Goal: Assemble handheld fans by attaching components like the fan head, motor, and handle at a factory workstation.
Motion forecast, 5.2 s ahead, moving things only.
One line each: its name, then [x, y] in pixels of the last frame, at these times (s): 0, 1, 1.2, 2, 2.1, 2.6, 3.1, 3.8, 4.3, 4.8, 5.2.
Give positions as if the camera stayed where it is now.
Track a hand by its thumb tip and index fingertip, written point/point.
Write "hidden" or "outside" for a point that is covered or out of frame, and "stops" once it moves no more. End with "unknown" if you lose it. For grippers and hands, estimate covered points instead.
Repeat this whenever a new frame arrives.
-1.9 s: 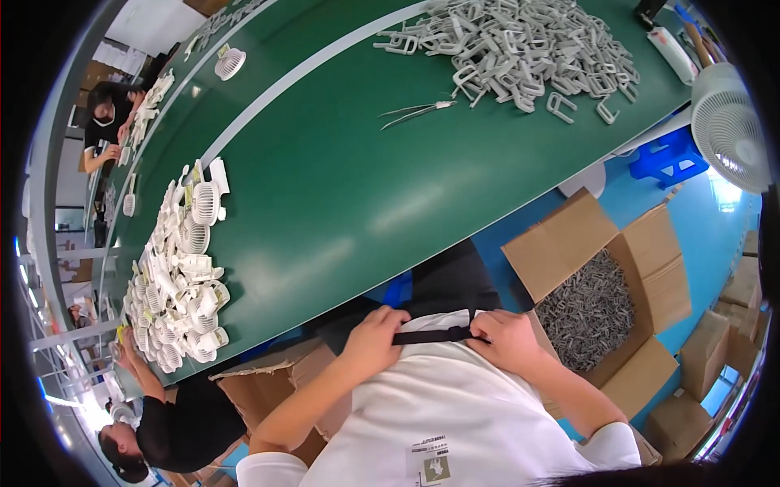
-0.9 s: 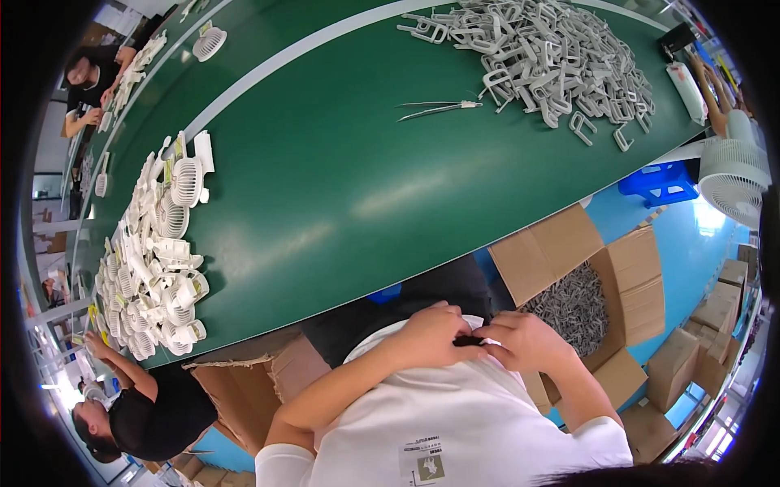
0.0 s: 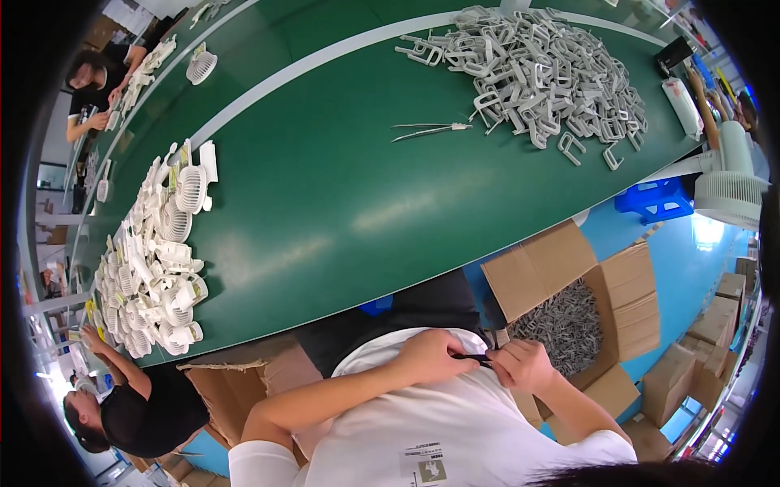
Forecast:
metal tweezers: [431, 129] [431, 129] [431, 129] [394, 86] [409, 87] [398, 90] stops
white handheld fan body: [190, 185] [190, 185] [190, 185] [190, 185] [190, 185] [208, 169] [260, 211] [234, 184] [241, 194] [241, 194] [264, 210]
white handle cover: [208, 164] [208, 164] [208, 164] [208, 164] [208, 164] [229, 156] [289, 240] [259, 231] [265, 249] [200, 148] [211, 169]
gray U-shaped plastic clip: hidden hidden hidden hidden hidden hidden [383, 110] [363, 194] [383, 162] [364, 172] [359, 176]
gray U-shaped plastic clip: hidden hidden hidden hidden hidden hidden [387, 116] [343, 249] stops
left hand: [476, 369]/[459, 362] [400, 329]/[396, 309] [355, 380]/[367, 357] [407, 267]/[400, 258] [407, 299]/[403, 288] [237, 171]/[206, 166] [263, 250]/[244, 213] [241, 208]/[207, 183] [267, 258]/[259, 230] [198, 160]/[202, 155] [275, 225]/[250, 198]
right hand: [495, 361]/[492, 355] [286, 149]/[278, 142] [260, 185]/[262, 179] [395, 97]/[404, 87] [407, 71]/[422, 54] [494, 44]/[496, 28] [394, 87]/[384, 76] [373, 169]/[362, 138] [390, 173]/[379, 157] [378, 187]/[365, 176] [378, 197]/[347, 165]

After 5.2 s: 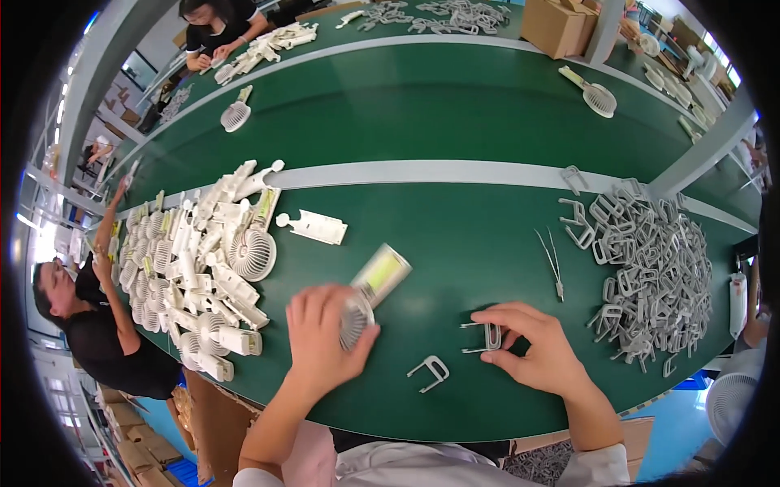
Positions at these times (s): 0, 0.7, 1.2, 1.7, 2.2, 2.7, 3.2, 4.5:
white handheld fan body: [360, 304] [401, 356] [398, 351] [373, 336] [414, 359] [412, 360] [409, 360] [421, 365]
white handle cover: [317, 226] [317, 226] [317, 226] [463, 321] [515, 333] [457, 357] [450, 344] [397, 359]
gray U-shaped plastic clip: [484, 337] [481, 351] [475, 355] [477, 378] [478, 399] hidden hidden [472, 420]
left hand: [368, 328]/[355, 293] [390, 370]/[396, 341] [385, 360]/[398, 322] [473, 364]/[503, 325] [409, 380]/[407, 352] [411, 381]/[408, 359] [414, 379]/[408, 358] [395, 387]/[427, 374]
right hand: [488, 359]/[477, 321] [486, 371]/[472, 339] [473, 381]/[464, 331] [524, 347]/[484, 312] [545, 359]/[515, 300] [452, 369]/[459, 356] [450, 361]/[457, 351] [416, 335]/[399, 323]

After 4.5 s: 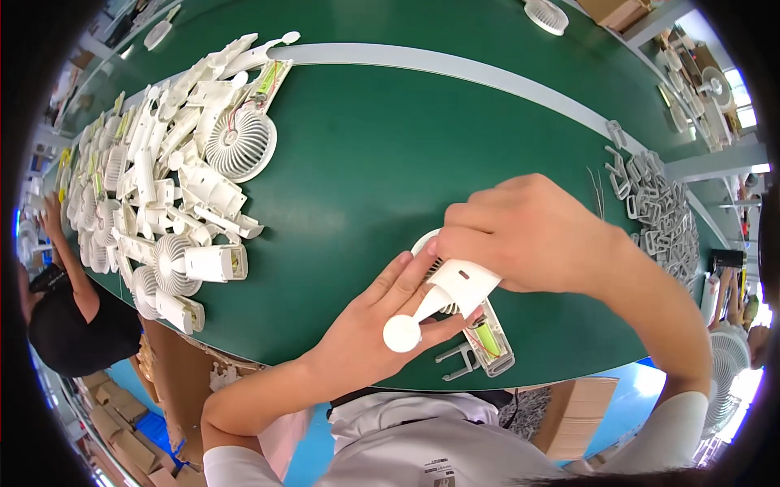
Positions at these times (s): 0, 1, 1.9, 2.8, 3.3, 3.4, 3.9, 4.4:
white handheld fan body: [463, 298] [452, 293] [468, 305] [493, 296] [465, 336] [465, 337] [465, 328] [523, 288]
white handle cover: [456, 290] [490, 308] [505, 331] [522, 320] [514, 349] [511, 350] [507, 347] [552, 322]
left hand: [426, 325]/[469, 309] [441, 331]/[471, 303] [443, 343]/[419, 329] [450, 316]/[461, 299] [441, 336]/[424, 264] [440, 337]/[428, 283] [443, 338]/[429, 269] [504, 300]/[501, 251]
right hand: [471, 259]/[459, 242] [490, 332]/[472, 290] [493, 343]/[502, 286] [482, 331]/[486, 298] [471, 336]/[488, 302] [465, 337]/[483, 301] [476, 358]/[483, 321] [517, 373]/[500, 364]

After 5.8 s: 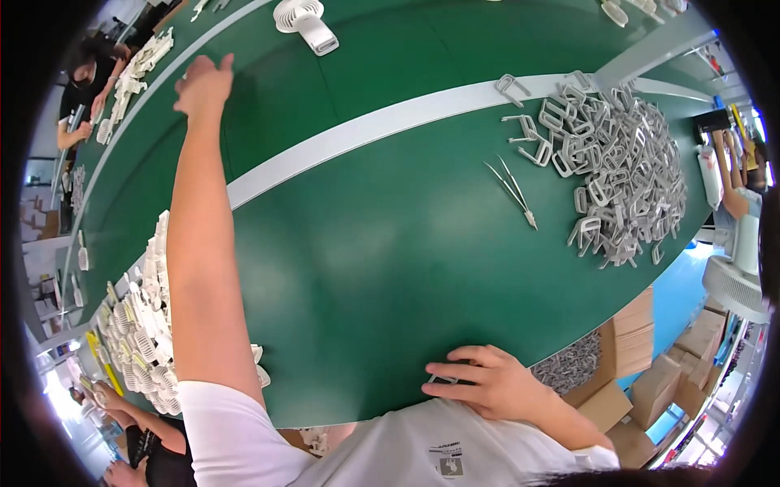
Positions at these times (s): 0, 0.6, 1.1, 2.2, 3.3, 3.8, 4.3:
gray U-shaped plastic clip: [444, 377] [453, 301] [463, 307] [461, 300] [446, 316] stops
white handheld fan body: [195, 83] [318, 233] [384, 347] [374, 359] [373, 343] stops
white handle cover: hidden hidden hidden hidden [277, 309] [516, 339] [497, 355]
left hand: [238, 65]/[209, 68] [315, 259]/[273, 202] [394, 342]/[370, 314] [412, 348]/[376, 321] [265, 293]/[221, 271] [503, 405]/[485, 364] [432, 369]/[398, 350]
right hand: [459, 395]/[433, 388] [458, 296]/[461, 270] [464, 328]/[452, 304] [452, 314]/[439, 283] [479, 350]/[493, 268] [539, 304]/[514, 286] [498, 367]/[489, 353]

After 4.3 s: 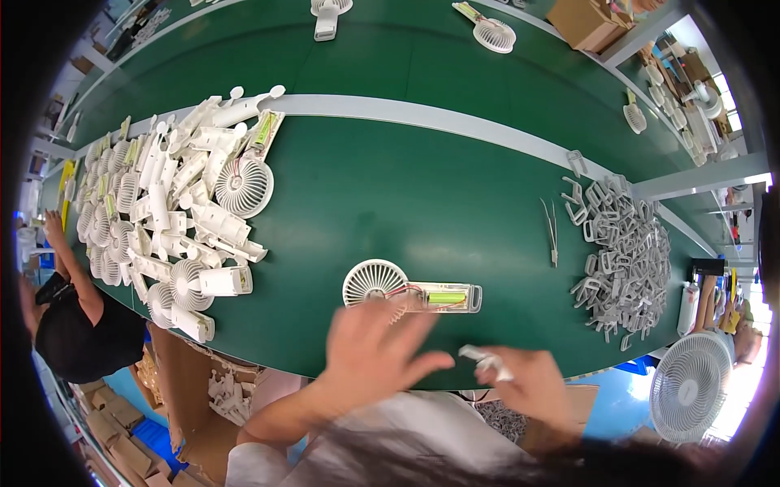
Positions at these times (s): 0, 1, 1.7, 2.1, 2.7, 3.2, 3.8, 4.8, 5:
gray U-shaped plastic clip: [473, 298] [470, 356] [450, 368] [454, 366] hidden hidden hidden hidden hidden
white handheld fan body: [400, 292] [433, 300] [434, 303] [432, 301] [428, 298] [427, 299] [426, 301] [415, 322] [413, 330]
white handle cover: [487, 362] [503, 275] [439, 290] [462, 251] [463, 318] [449, 323] [452, 322] [446, 336] [442, 340]
left hand: [437, 344]/[427, 307] [409, 326]/[444, 304] [407, 327]/[441, 317] [401, 319]/[446, 317] [404, 330]/[438, 314] [407, 344]/[422, 325] [428, 329]/[443, 311] [414, 349]/[400, 274] [409, 350]/[398, 287]
right hand: [484, 373]/[481, 358] [463, 311]/[465, 304] [450, 282]/[439, 262] [453, 285]/[464, 254] [446, 332]/[437, 298] [436, 343]/[434, 296] [447, 339]/[460, 312] [429, 352]/[446, 318] [426, 353]/[441, 324]

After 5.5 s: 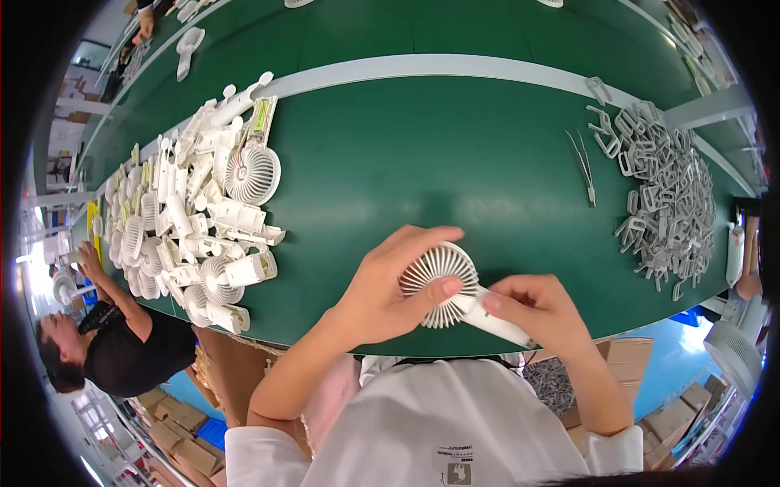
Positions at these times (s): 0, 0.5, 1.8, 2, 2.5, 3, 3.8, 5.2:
white handheld fan body: [456, 297] [470, 305] [441, 210] [462, 197] [447, 235] [450, 221] [418, 273] [432, 252]
white handle cover: [494, 319] [507, 328] [481, 241] [495, 223] [485, 244] [474, 267] [437, 317] hidden
white handheld fan body: [299, 2] [299, 2] [299, 2] [299, 2] [253, 21] [357, 117] stops
left hand: [458, 284]/[452, 228] [463, 260]/[464, 246] [448, 185]/[422, 152] [315, 16]/[304, 32] [282, 16]/[250, 12] [368, 211]/[366, 127] [450, 274]/[398, 213] [455, 264]/[437, 226]
right hand: [483, 298]/[481, 299] [503, 297]/[489, 317] [458, 269]/[457, 236] [489, 232]/[496, 197] [482, 267]/[485, 240] [456, 290]/[476, 234] [443, 345]/[440, 320] [472, 271]/[467, 248]

